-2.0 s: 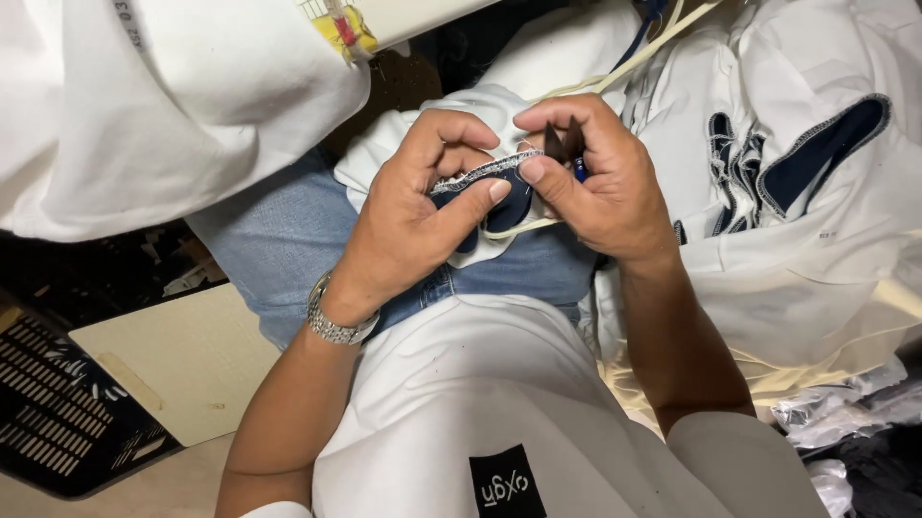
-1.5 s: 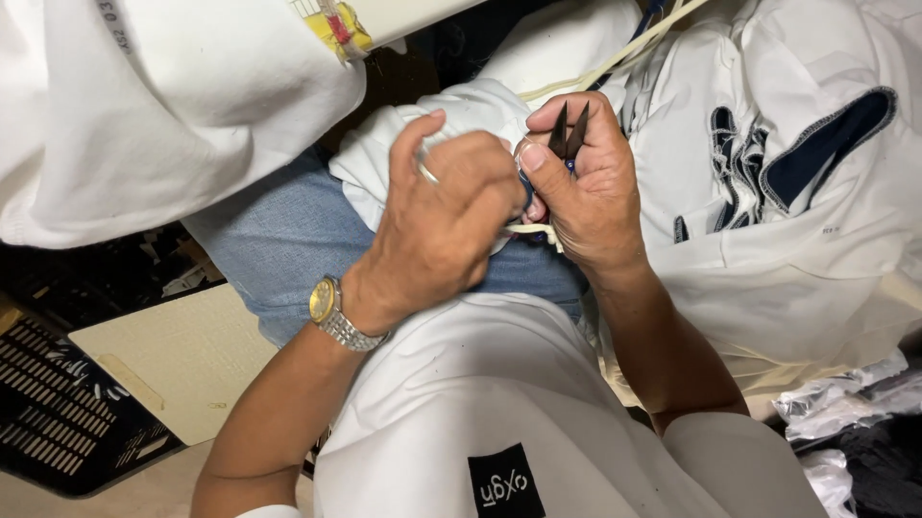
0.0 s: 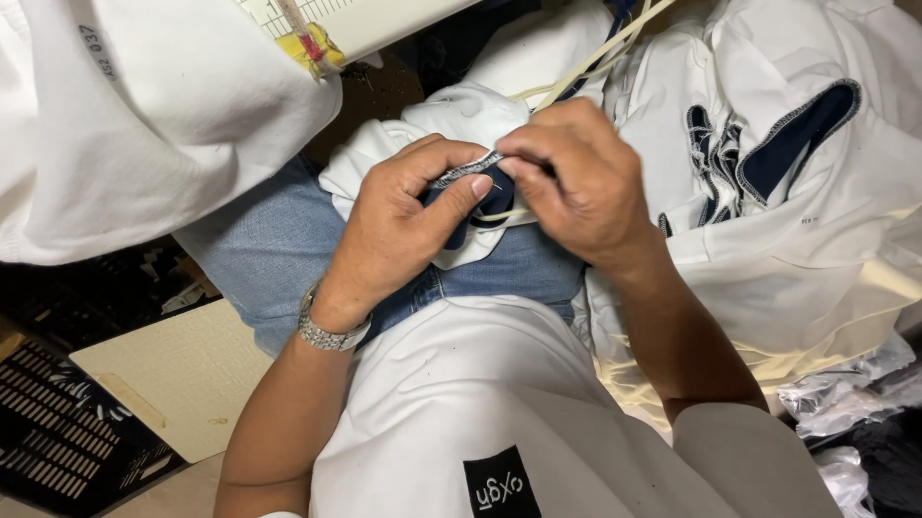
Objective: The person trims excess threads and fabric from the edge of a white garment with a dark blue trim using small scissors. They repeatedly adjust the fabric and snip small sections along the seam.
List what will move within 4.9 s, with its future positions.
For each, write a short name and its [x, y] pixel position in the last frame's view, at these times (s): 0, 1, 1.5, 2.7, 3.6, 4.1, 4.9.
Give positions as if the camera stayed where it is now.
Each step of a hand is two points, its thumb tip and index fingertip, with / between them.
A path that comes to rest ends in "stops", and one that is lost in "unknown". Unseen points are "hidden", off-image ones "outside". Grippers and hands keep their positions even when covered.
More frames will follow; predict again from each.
white garment with navy trim: [461, 158] [453, 185] [451, 168] [470, 157] [462, 146] stops
small black thread snips: hidden [540, 149] [554, 132] [594, 133] [498, 197] stops
left hand: [489, 179]/[497, 165] [404, 131]/[413, 143] [438, 218]/[432, 165] [462, 173]/[469, 166] [454, 149]/[468, 165] [454, 149]/[468, 162] [450, 147]/[462, 176]
right hand: [504, 161]/[506, 143] [498, 171]/[500, 136] [510, 143]/[512, 135] [587, 124]/[564, 110] [482, 197]/[480, 194] [482, 193]/[483, 194] [478, 195]/[485, 202]

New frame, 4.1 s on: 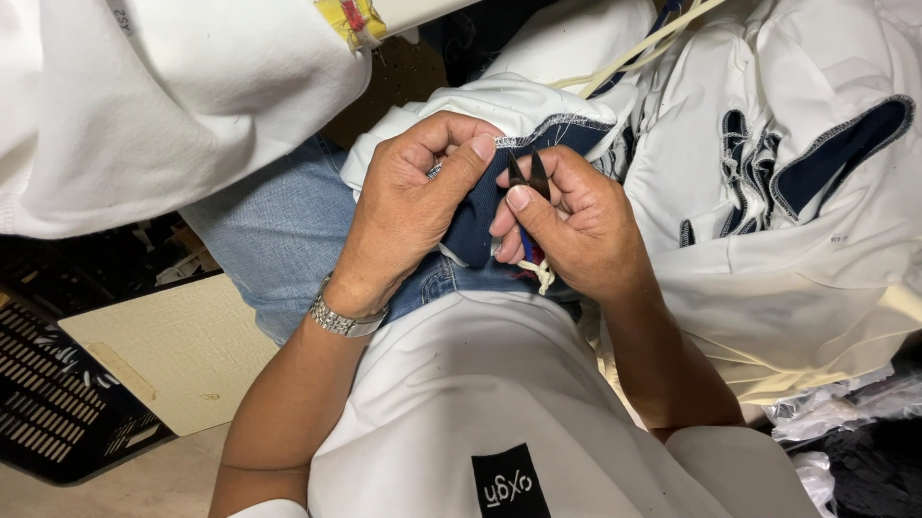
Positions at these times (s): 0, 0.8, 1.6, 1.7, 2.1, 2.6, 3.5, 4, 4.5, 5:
small black thread snips: [529, 191] [525, 191] [520, 187] [520, 186] [517, 183] [514, 177] [514, 175] [518, 169] [526, 232] [568, 147]
left hand: [489, 139]/[501, 154] [487, 137]/[495, 169] [481, 143]/[489, 162] [480, 143]/[488, 159] [478, 138]/[487, 147] [489, 147]/[496, 140] [472, 138]/[486, 136] [485, 163]/[492, 133] [489, 168]/[513, 153] [499, 155]/[500, 158]
right hand: [511, 188]/[510, 188] [506, 189]/[513, 197] [500, 182]/[509, 190] [500, 182]/[507, 187] [497, 178]/[504, 187] [495, 178]/[501, 192] [499, 169]/[498, 172] [503, 165]/[508, 181] [489, 238]/[501, 237] [504, 197]/[522, 89]

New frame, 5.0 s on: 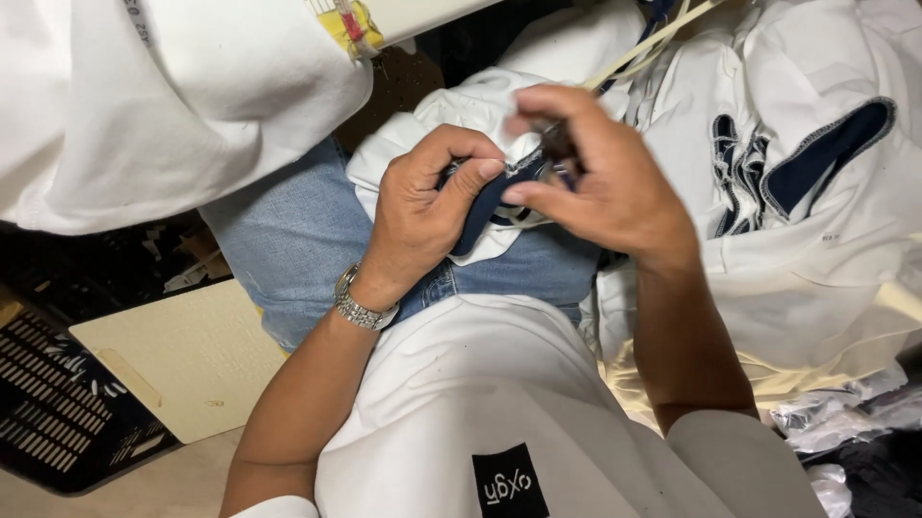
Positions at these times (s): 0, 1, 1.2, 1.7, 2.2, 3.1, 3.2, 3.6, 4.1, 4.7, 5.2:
white garment with navy trim: [483, 137] [496, 197] [517, 203] [509, 186] [506, 162] [495, 171] [490, 180] [506, 192] [488, 193] [480, 187] [516, 197]
small black thread snips: [559, 151] [579, 193] [597, 207] hidden hidden [568, 159] [586, 171] [596, 172] [576, 183] [610, 182] [596, 190]
left hand: [493, 159]/[495, 162] [518, 231]/[510, 142] [524, 218]/[522, 172] [486, 185]/[493, 175] [465, 148]/[468, 143] [485, 169]/[487, 156] [467, 168]/[469, 154] [503, 171]/[509, 167] [450, 147]/[460, 164] outside [467, 168]/[504, 179]
right hand: [499, 199]/[515, 97] [532, 193]/[534, 189] [552, 191]/[544, 180] [581, 151]/[574, 153] [569, 211]/[566, 228] [516, 165]/[519, 109] [521, 172]/[514, 159] [525, 183]/[517, 157] [505, 194]/[500, 198] [550, 186]/[543, 189] [533, 197]/[523, 193]

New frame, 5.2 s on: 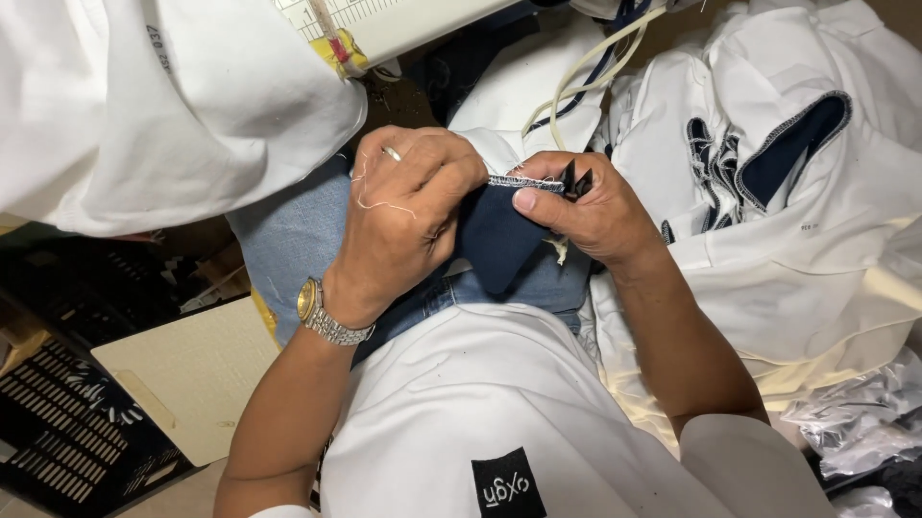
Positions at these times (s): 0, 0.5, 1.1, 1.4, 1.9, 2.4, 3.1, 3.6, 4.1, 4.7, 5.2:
white garment with navy trim: [497, 194] [493, 188] [493, 177] [481, 166] [481, 166] [479, 166] [472, 153] [472, 151] [479, 150] [463, 180] [464, 175]
small black thread snips: [575, 186] [592, 164] [579, 224] [531, 193] [528, 193] [526, 193] [515, 185] [515, 179] [522, 167] [531, 153] [572, 126]
left hand: [446, 167]/[480, 175] [498, 192]/[504, 182] [487, 161]/[496, 169] [486, 158]/[500, 176] [483, 160]/[500, 167] [481, 161]/[498, 167] [480, 159]/[484, 178] [479, 157]/[484, 177] [474, 169]/[490, 161] [478, 164]/[484, 165] [370, 199]/[400, 192]
right hand: [515, 196]/[507, 194] [538, 170]/[530, 167] [573, 195]/[556, 198] [514, 195]/[511, 204] [511, 197]/[506, 204] [510, 196]/[503, 203] [498, 187]/[500, 202] [496, 179]/[505, 196] [456, 266]/[469, 254] [490, 170]/[490, 137] [535, 134]/[541, 137]

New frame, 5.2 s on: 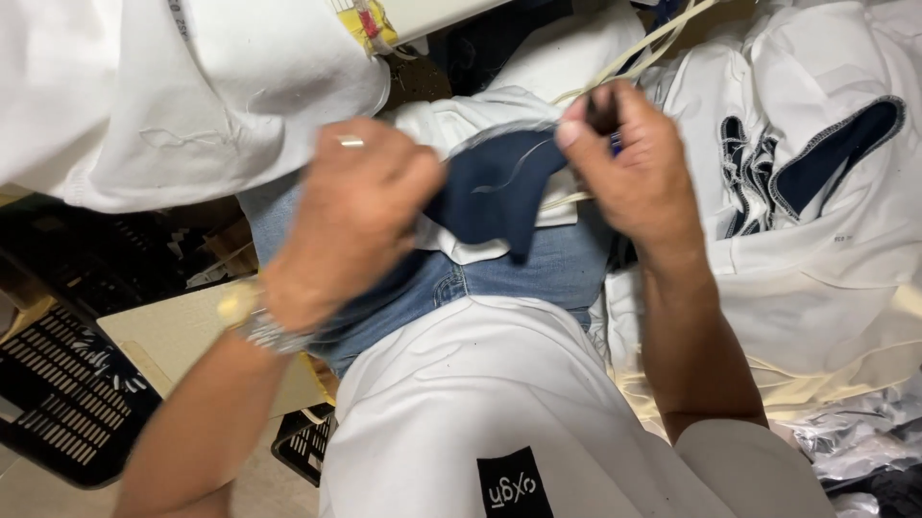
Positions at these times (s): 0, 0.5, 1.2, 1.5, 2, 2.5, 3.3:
white garment with navy trim: [487, 165] [497, 173] [511, 163] [503, 163] [502, 146] [500, 148] [497, 153]
small black thread snips: [604, 118] [589, 147] [682, 94] [626, 132] [547, 186] [546, 191] [539, 179]
left hand: [387, 185]/[419, 180] [529, 192]/[520, 168] [519, 175]/[522, 178] [527, 189]/[532, 178] [505, 151]/[524, 165] [496, 145]/[522, 144] [493, 142]/[504, 107]
right hand: [564, 125]/[570, 128] [546, 158]/[553, 161] [651, 75]/[643, 90] [542, 147]/[543, 156] [531, 191]/[531, 198] [524, 196]/[527, 204] [521, 184]/[524, 198]

